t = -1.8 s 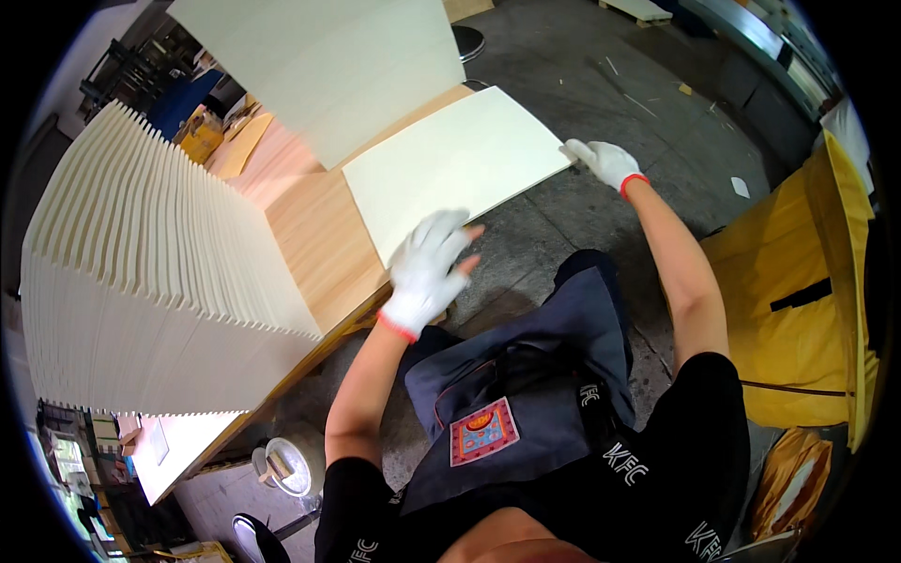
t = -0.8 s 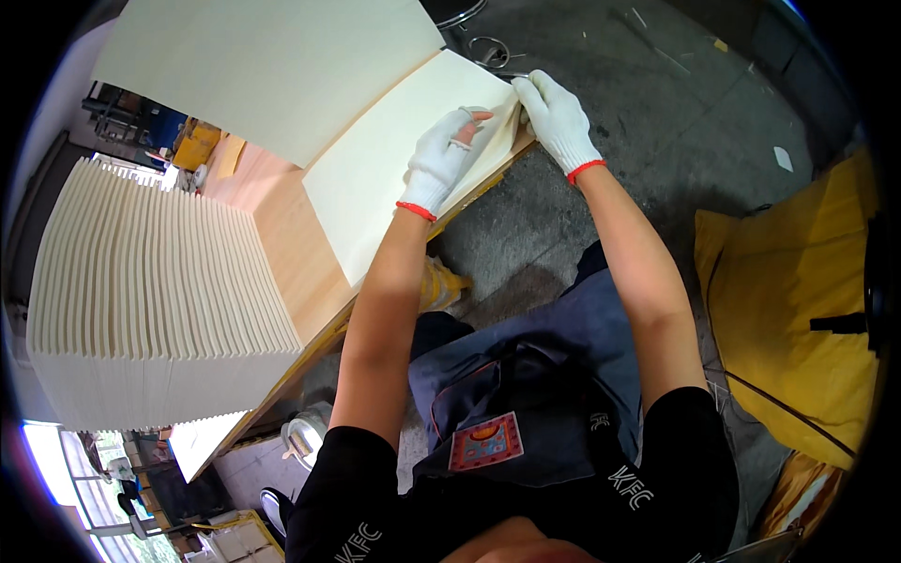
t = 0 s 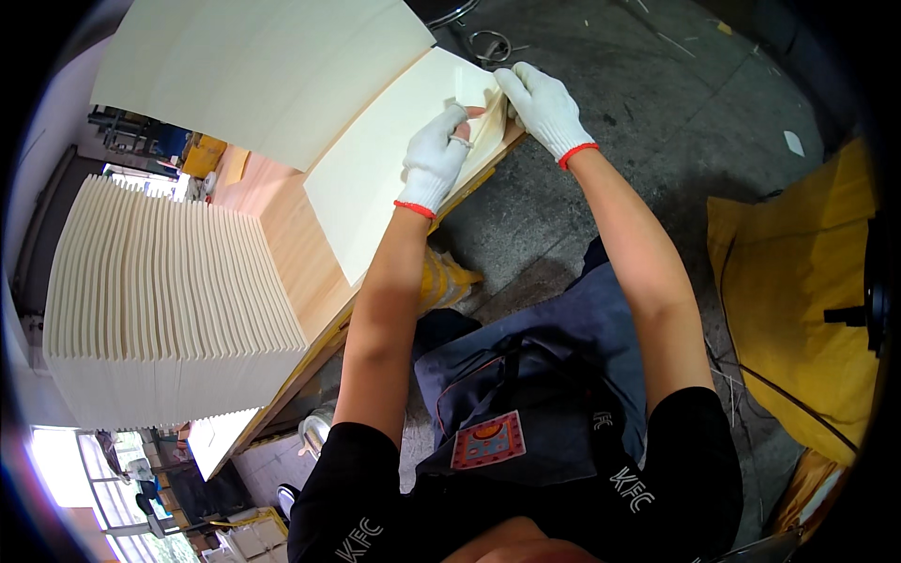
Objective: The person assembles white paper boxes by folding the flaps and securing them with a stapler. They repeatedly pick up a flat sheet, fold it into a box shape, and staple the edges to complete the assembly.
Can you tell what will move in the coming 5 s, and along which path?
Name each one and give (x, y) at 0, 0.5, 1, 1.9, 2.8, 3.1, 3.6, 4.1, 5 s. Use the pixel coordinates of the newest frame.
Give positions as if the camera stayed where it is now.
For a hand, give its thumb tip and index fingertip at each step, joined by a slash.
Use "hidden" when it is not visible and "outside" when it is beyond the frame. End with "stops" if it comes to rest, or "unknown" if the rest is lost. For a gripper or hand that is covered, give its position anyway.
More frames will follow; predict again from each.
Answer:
left hand: (471, 129)/(475, 113) (487, 137)/(475, 116) (475, 127)/(477, 111) (476, 126)/(479, 110) (473, 125)/(479, 111) (490, 138)/(478, 118) (471, 125)/(476, 109) (488, 138)/(477, 117) (479, 131)/(476, 112)

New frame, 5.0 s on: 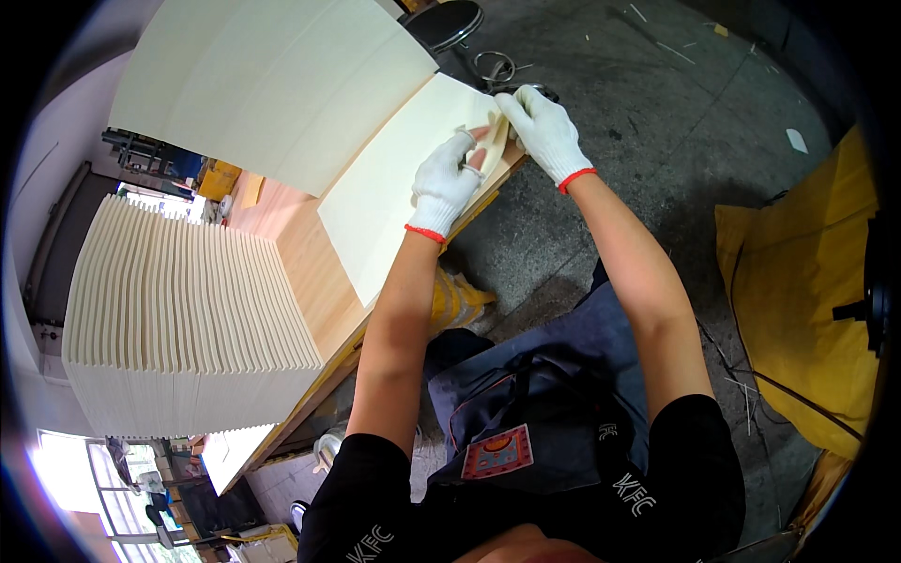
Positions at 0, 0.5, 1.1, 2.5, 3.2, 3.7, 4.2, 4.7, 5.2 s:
thin bundle of white paper sheets: (398, 184) (400, 185) (417, 187) (176, 157) (60, 322) (97, 323) (89, 341) (91, 329) (95, 331)
left hand: (482, 154)/(479, 136) (473, 150)/(477, 124) (511, 175)/(505, 146) (112, 343)/(117, 345) (33, 344)/(41, 341) (99, 392)/(99, 386) (117, 419)/(111, 408) stops
right hand: (500, 99)/(516, 116) (510, 96)/(515, 117) (515, 115)/(522, 120) (330, 25)/(328, 107) (32, 252)/(41, 246) (62, 252)/(85, 229) (75, 340)/(72, 329) (80, 334)/(81, 323) (87, 324)/(85, 317)

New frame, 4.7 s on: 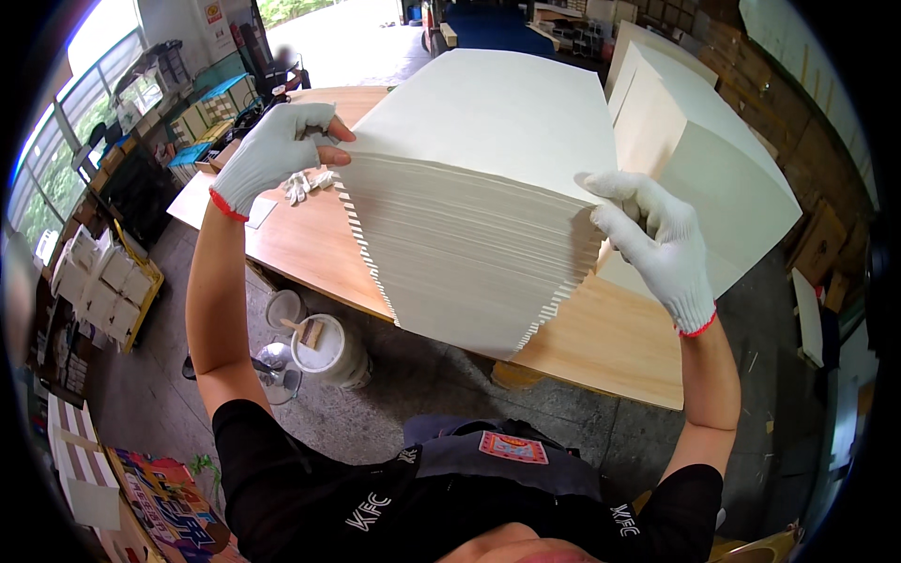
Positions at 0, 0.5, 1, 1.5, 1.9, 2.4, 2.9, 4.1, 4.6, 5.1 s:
tall flush stack of white paper: (711, 183) (711, 183) (711, 183) (711, 183) (711, 183) (711, 183) (711, 183) (648, 229) (648, 266) (669, 292)
left hand: (341, 162)/(338, 143) (344, 165)/(342, 145) (348, 167)/(349, 150) (345, 162)/(348, 146) (294, 184)/(291, 135) (626, 223)/(613, 185) (628, 88)/(610, 88) (540, 211)/(541, 213) (543, 248)/(545, 247) (549, 285)/(550, 280)
right hand: (601, 214)/(589, 188) (603, 217)/(593, 191) (603, 225)/(594, 199) (603, 223)/(593, 195) (595, 253)/(600, 194) (772, 278)/(776, 273) (748, 262)/(742, 252) (706, 304)/(693, 301) (711, 328)/(699, 323) (748, 353)/(739, 344)

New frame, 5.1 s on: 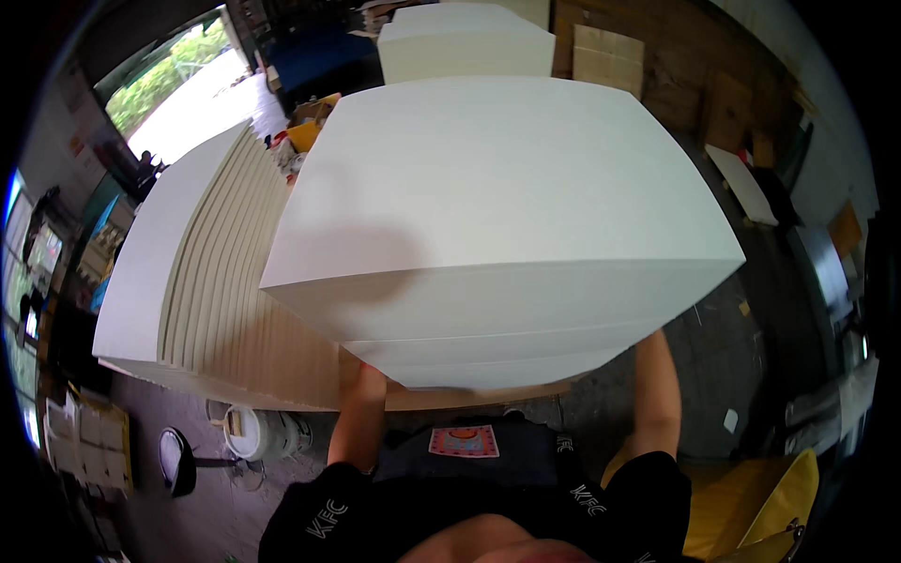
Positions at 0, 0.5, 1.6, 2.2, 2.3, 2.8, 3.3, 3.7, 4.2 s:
thin bundle of white paper sheets: hidden hidden (538, 130) (555, 124) (558, 126) (554, 124) (551, 118) (519, 150) (265, 100)
left hand: (362, 317)/(366, 309) (480, 502)/(508, 512) (661, 224)/(659, 181) (647, 225)/(655, 172) (646, 225)/(654, 172) (637, 194)/(653, 172) (650, 209)/(670, 170) (608, 123)/(608, 96) outside
right hand: (652, 279)/(637, 272) (739, 205)/(720, 233) (742, 174)/(720, 205) (738, 172)/(713, 204) (738, 172)/(712, 204) (733, 170)/(709, 206) (741, 174)/(713, 202) (814, 200)/(788, 187) (436, 335)/(454, 207)

